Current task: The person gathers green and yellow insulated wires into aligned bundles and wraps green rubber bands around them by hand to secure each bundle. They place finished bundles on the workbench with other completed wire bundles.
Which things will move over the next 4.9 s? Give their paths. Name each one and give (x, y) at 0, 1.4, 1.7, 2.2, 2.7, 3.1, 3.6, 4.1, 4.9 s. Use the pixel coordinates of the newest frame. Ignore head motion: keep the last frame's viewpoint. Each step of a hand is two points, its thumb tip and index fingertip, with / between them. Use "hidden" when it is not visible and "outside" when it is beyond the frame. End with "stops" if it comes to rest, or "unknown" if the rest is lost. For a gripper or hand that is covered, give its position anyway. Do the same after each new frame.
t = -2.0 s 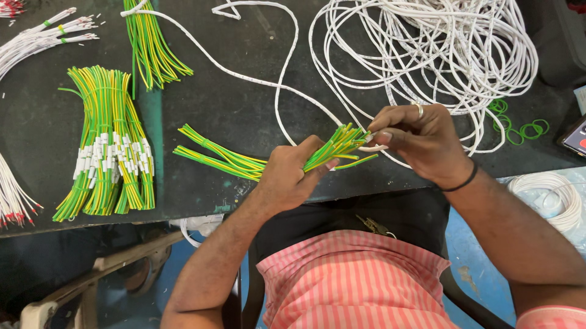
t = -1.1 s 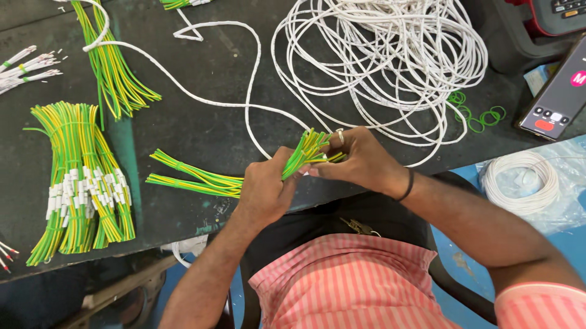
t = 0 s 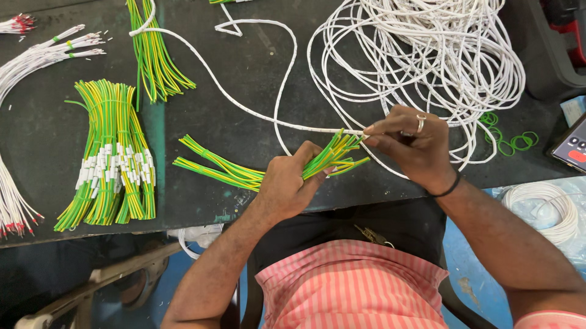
long white sleeve tubing: (240, 106) (237, 100) (231, 111) (232, 111) (231, 113) (238, 99) (241, 103) (239, 103) (239, 108)
right hand: (370, 140)/(370, 131) (365, 139)/(364, 132) (358, 142)/(359, 132) (366, 145)/(362, 137) (378, 135)/(360, 127) (368, 140)/(367, 135) (360, 137)/(362, 130) (366, 145)/(359, 137) (380, 130)/(371, 120)

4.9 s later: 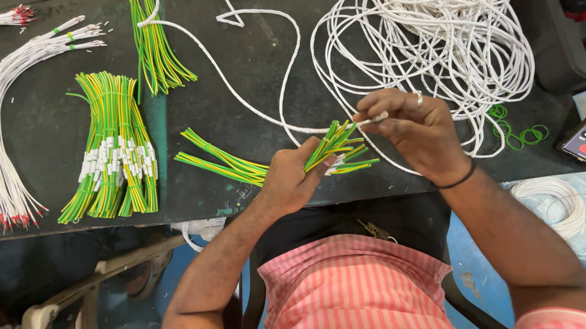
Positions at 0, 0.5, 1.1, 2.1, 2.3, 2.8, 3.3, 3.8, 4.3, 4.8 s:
long white sleeve tubing: (241, 101) (244, 94) (245, 95) (252, 86) (255, 84) (253, 88) (250, 94) (250, 95) (253, 93) (254, 91)
right hand: (385, 122)/(376, 113) (362, 132)/(363, 125) (369, 134)/(364, 128) (376, 127)/(370, 109) (367, 131)/(371, 125) (365, 134)/(365, 123) (357, 155)/(358, 140) (381, 130)/(375, 122) (366, 134)/(365, 125) (366, 142)/(362, 133)

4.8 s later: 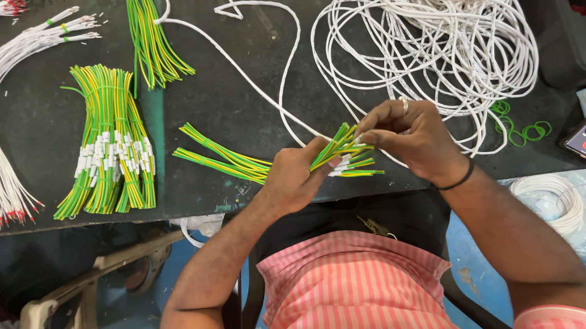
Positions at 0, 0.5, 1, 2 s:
right hand: (366, 138)/(363, 128) (396, 115)/(382, 105) (376, 140)/(378, 132) (356, 157)/(352, 147)

